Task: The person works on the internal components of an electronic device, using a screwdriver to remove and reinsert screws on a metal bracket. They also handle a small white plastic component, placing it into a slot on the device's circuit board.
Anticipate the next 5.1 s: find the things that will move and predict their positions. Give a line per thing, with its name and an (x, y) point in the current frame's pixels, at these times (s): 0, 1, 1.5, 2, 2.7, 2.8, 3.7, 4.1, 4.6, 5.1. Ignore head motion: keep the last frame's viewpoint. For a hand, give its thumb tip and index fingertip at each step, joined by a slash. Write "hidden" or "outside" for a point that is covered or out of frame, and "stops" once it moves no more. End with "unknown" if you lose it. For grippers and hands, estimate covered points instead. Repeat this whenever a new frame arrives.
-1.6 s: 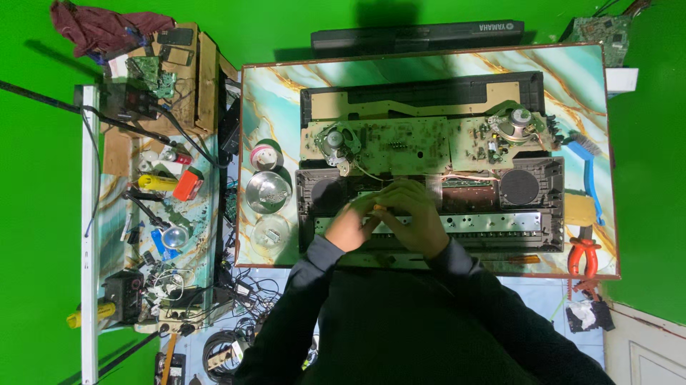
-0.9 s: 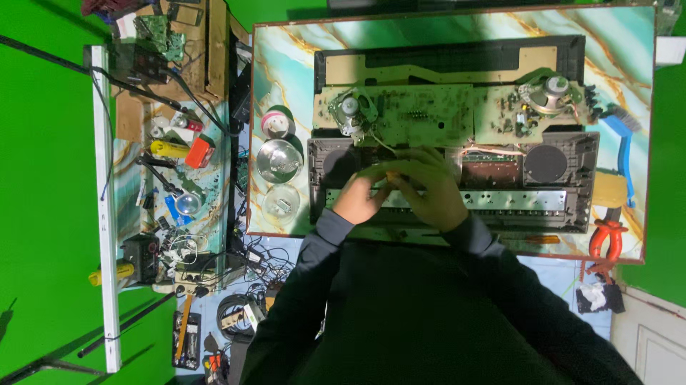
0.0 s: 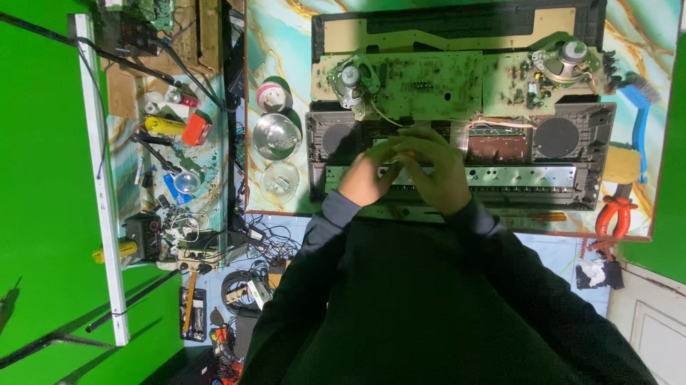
orange and black handled screwdriver: (405, 154) (398, 160) (400, 155) (394, 155) (396, 149) (396, 150) (406, 159) (396, 154) (399, 152) (425, 162)
left hand: (397, 169)/(401, 151) (384, 166)/(388, 141) (391, 162)/(397, 139) (393, 164)/(396, 145) (396, 163)/(397, 147) (397, 164)/(399, 149) (399, 172)/(405, 151) (392, 164)/(396, 146) (397, 161)/(396, 148) (403, 173)/(403, 148)
right hand: (401, 159)/(395, 141) (391, 169)/(391, 148) (395, 163)/(394, 138) (397, 159)/(393, 139) (396, 157)/(395, 136) (398, 157)/(392, 136) (392, 158)/(398, 130) (389, 164)/(392, 134) (399, 163)/(398, 117) (396, 176)/(396, 167)

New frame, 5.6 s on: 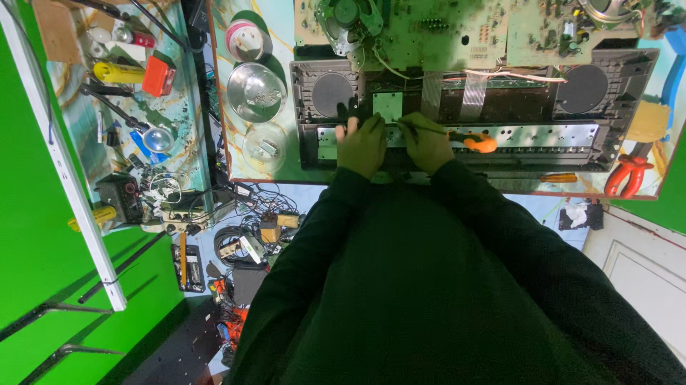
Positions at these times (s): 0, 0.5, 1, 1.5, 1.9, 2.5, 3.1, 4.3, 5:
orange and black handled screwdriver: (454, 137) (468, 132) (515, 133) (531, 140) (469, 180) (315, 286) (298, 305) (346, 242) hidden
left hand: (382, 138)/(382, 120) (388, 137)/(383, 118) (398, 137)/(395, 128) (390, 148)/(401, 154) (355, 160)/(376, 155) (295, 223)/(316, 217) (277, 293)/(295, 290) (328, 229)/(327, 231) (334, 191)/(336, 191)
right hand: (402, 127)/(403, 122) (404, 127)/(405, 124) (417, 132)/(419, 131) (429, 136)/(428, 133) (391, 169)/(383, 162) (329, 289)/(317, 273) (290, 294)/(285, 294) (338, 242)/(338, 234) (353, 183)/(356, 177)

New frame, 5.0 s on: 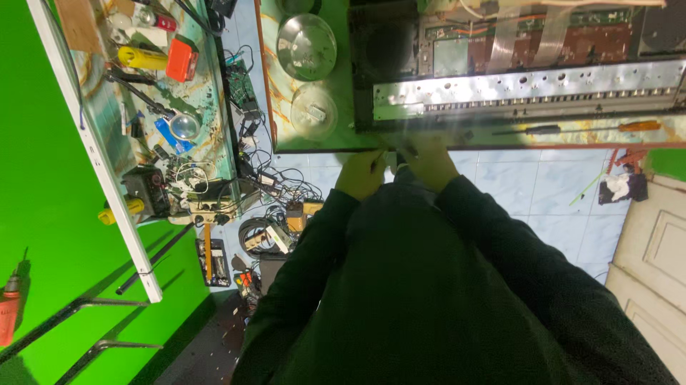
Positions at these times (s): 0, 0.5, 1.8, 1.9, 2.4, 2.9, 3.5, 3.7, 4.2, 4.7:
orange and black handled screwdriver: hidden hidden hidden hidden hidden (411, 232) (408, 253) (503, 183) (625, 105) (579, 38)
left hand: (383, 159)/(384, 160) (384, 156)/(382, 154) (386, 156)/(386, 148) (386, 155)/(386, 151) (371, 155)/(385, 141) (335, 159)/(317, 108) (348, 169)/(363, 166) (380, 136)/(388, 133) (447, 80)/(458, 80) (456, 66)/(450, 50)
right hand: (401, 151)/(402, 145) (402, 151)/(402, 144) (401, 144)/(400, 138) (401, 144)/(402, 137) (383, 194)/(374, 174) (390, 205)/(380, 195) (409, 229)/(387, 207) (444, 209)/(430, 169) (507, 98)/(505, 87) (488, 40)/(488, 32)

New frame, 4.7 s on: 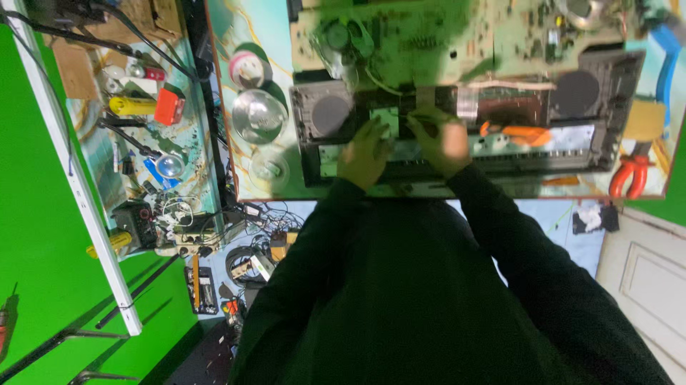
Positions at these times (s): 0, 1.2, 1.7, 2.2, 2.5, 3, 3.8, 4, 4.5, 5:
orange and black handled screwdriver: (480, 127) (423, 117) (423, 127) (415, 114) (419, 109) (415, 99) (407, 105) (411, 102) (413, 98) (414, 80)
left hand: (390, 140)/(386, 124) (387, 134)/(388, 114) (416, 124)/(428, 97) (409, 118)/(420, 96) (410, 118)/(420, 96) (407, 113)/(411, 86) (407, 116)/(407, 100) (407, 109)/(403, 94) (412, 107)/(411, 86) (414, 99)/(413, 74)
right hand: (412, 123)/(412, 116) (402, 116)/(400, 107) (397, 142)/(394, 124) (424, 120)/(426, 87) (408, 111)/(418, 87) (413, 107)/(413, 85) (409, 109)/(407, 89) (410, 108)/(406, 88) (411, 104)/(412, 81) (409, 88)/(411, 68)

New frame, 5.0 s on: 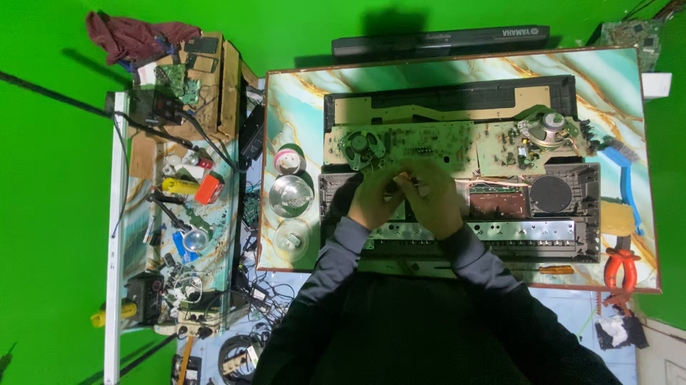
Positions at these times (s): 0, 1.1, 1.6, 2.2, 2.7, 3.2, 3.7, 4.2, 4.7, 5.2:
left hand: (405, 190)/(404, 174) (403, 197)/(406, 180) (407, 199)/(411, 179) (406, 195)/(406, 175) (411, 195)/(420, 175) (407, 193)/(412, 177) (408, 189)/(411, 175) (410, 193)/(415, 174) stops
right hand: (400, 181)/(401, 168) (396, 192)/(397, 174) (410, 186)/(410, 170) (407, 187)/(404, 175) (414, 181)/(411, 165) (408, 184)/(407, 170) (404, 184)/(406, 171) (408, 183)/(407, 161) stops

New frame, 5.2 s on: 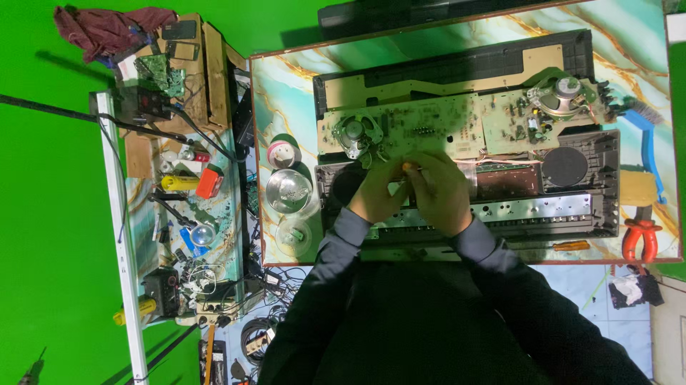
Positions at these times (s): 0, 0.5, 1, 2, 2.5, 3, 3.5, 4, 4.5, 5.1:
orange and black handled screwdriver: (408, 167) (403, 171) (415, 174) (409, 171) (435, 179) (447, 193) (451, 191) (451, 194) (461, 196) (465, 209)
left hand: (410, 180)/(414, 162) (407, 181)/(412, 169) (411, 183)/(411, 163) (411, 180)/(413, 165) (441, 187)/(431, 167) (398, 211)/(400, 195) (397, 216)/(400, 194) (397, 216)/(401, 195) (397, 213)/(400, 194) (397, 198)/(398, 187)
right hand: (409, 172)/(408, 157) (404, 178)/(408, 164) (409, 177)/(415, 161) (419, 177)/(411, 155) (413, 194)/(409, 184) (408, 191)/(407, 185) (407, 190)/(408, 183) (408, 192)/(408, 185) stops

